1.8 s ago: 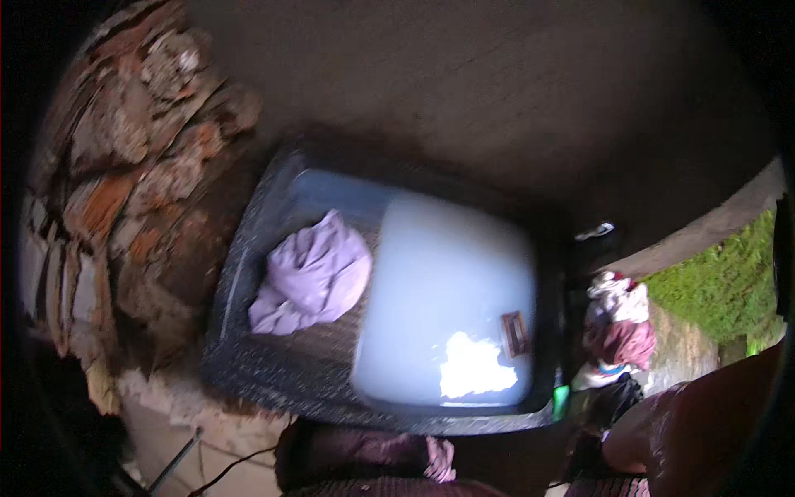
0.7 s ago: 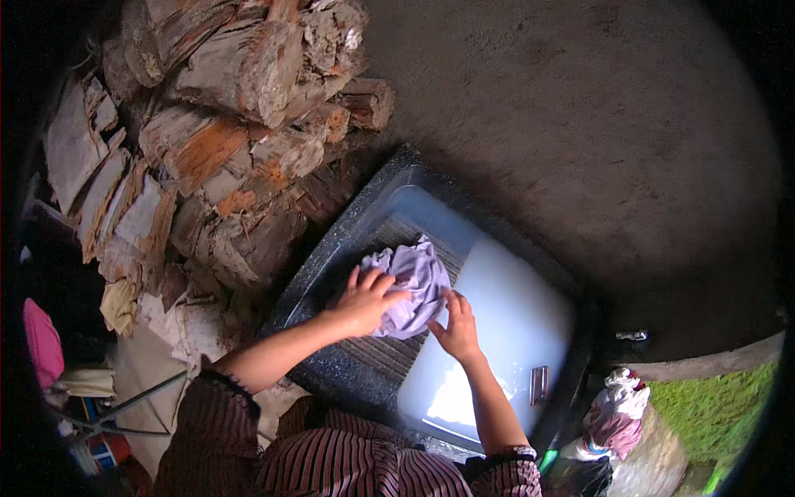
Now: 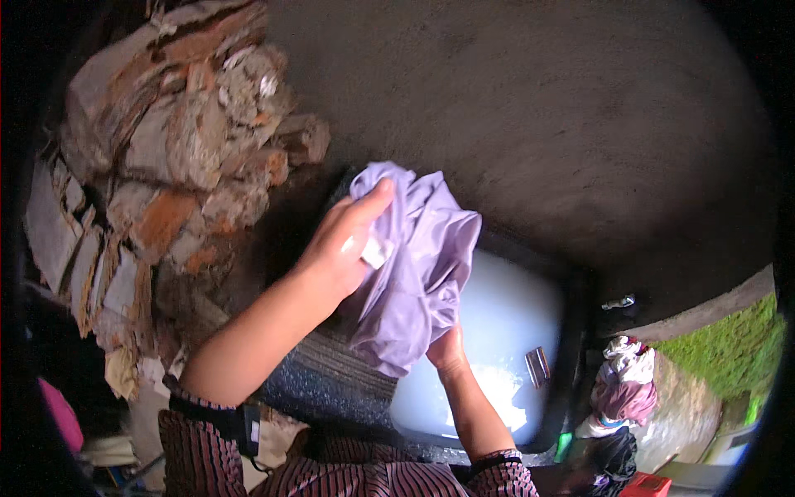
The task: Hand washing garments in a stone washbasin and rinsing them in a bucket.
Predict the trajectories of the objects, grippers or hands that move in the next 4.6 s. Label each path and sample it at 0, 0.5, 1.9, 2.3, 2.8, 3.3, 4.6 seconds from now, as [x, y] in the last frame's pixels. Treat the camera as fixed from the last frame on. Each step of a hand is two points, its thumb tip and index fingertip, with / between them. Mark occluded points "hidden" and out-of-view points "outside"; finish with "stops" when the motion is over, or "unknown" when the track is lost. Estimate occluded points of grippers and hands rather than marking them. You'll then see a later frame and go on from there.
lilac and white dress: [414, 267] [366, 304] [385, 269] [389, 254] [364, 317] [360, 325] [398, 334]
left hand: [384, 189]/[403, 197] [307, 260]/[319, 261] [396, 183]/[403, 186] [359, 188]/[361, 195] [312, 315]/[308, 309] [310, 323]/[296, 295] [361, 321]/[362, 321]
right hand: [459, 296]/[421, 286] [426, 302]/[416, 299] [416, 279]/[411, 270] [471, 228]/[451, 222] [374, 370]/[366, 350] [400, 365]/[418, 334] [403, 350]/[404, 330]

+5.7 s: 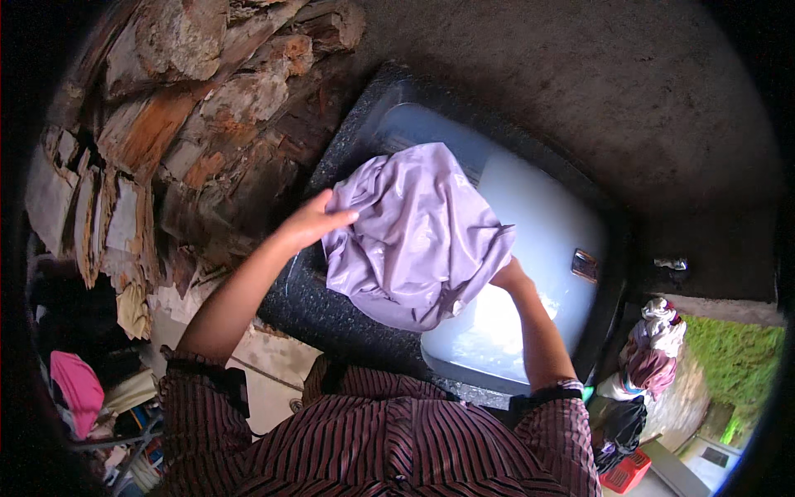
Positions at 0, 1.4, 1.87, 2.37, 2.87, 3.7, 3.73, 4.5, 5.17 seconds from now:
lilac and white dress: [414, 236] [369, 241] [385, 230] [385, 233] [421, 188] [405, 225] [406, 225] [514, 160] [389, 191]
left hand: [358, 214]/[352, 196] [304, 190]/[324, 194] [302, 222]/[291, 207] [353, 199]/[350, 190] [322, 151]/[340, 153] [377, 259]/[360, 246] [377, 264]/[361, 253] outside [389, 40]/[398, 53]
right hand: [471, 266]/[478, 241] [398, 233]/[387, 216] [535, 201]/[530, 195] [410, 211]/[410, 195] [590, 116]/[576, 76] [463, 278]/[474, 269] [452, 282]/[466, 272] [617, 47]/[591, 41] [459, 159]/[461, 141]

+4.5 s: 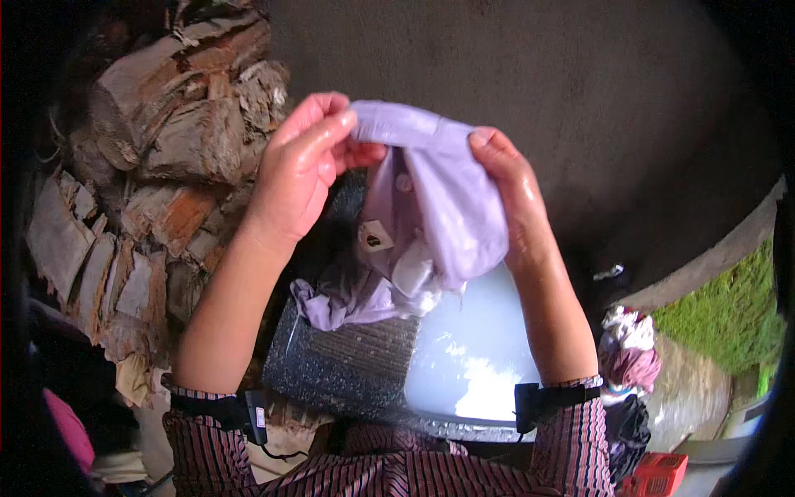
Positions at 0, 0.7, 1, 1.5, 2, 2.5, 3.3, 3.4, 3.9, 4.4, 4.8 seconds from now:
lilac and white dress: [425, 217] [366, 260] [371, 253] [408, 233] [385, 254] [377, 258] [430, 256] [414, 244] [406, 258] [399, 246] [422, 259]
left hand: [341, 115]/[351, 105] [357, 160]/[364, 168] [357, 151]/[363, 170] [364, 204]/[370, 176] [392, 155]/[401, 169] [394, 160]/[404, 163] [419, 257]/[414, 247] [414, 285]/[413, 261] [403, 346]/[401, 335] [400, 294]/[407, 266] [384, 279]/[375, 263]
right hand: [476, 138]/[465, 139] [410, 236]/[412, 224] [435, 240]/[433, 231] [507, 99]/[484, 106] [446, 190]/[461, 178] [416, 238]/[410, 221] [450, 148]/[455, 154] [454, 130]/[454, 134] [480, 133]/[474, 121] [462, 143]/[451, 131] [507, 161]/[498, 152]

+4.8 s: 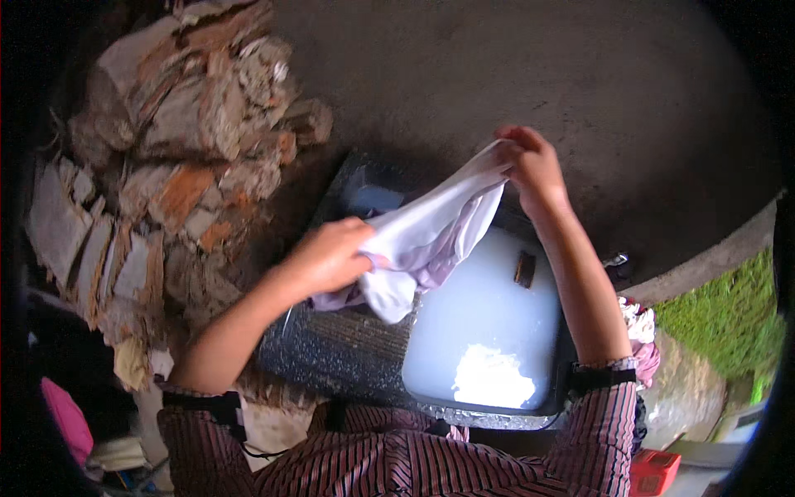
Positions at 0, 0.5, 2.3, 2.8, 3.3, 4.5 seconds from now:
lilac and white dress: [416, 242] [456, 41] [528, 95] [395, 146] [345, 296] [351, 286]

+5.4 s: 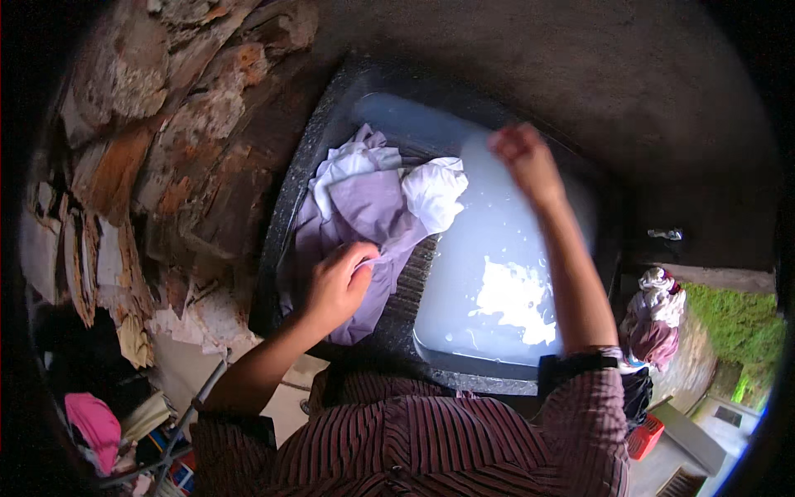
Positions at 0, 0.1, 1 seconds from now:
left hand: [366, 267]/[371, 257] [368, 273]/[374, 264] [370, 307]/[376, 292]
right hand: [495, 140]/[498, 140] [458, 183]/[467, 179] [419, 228]/[425, 209]

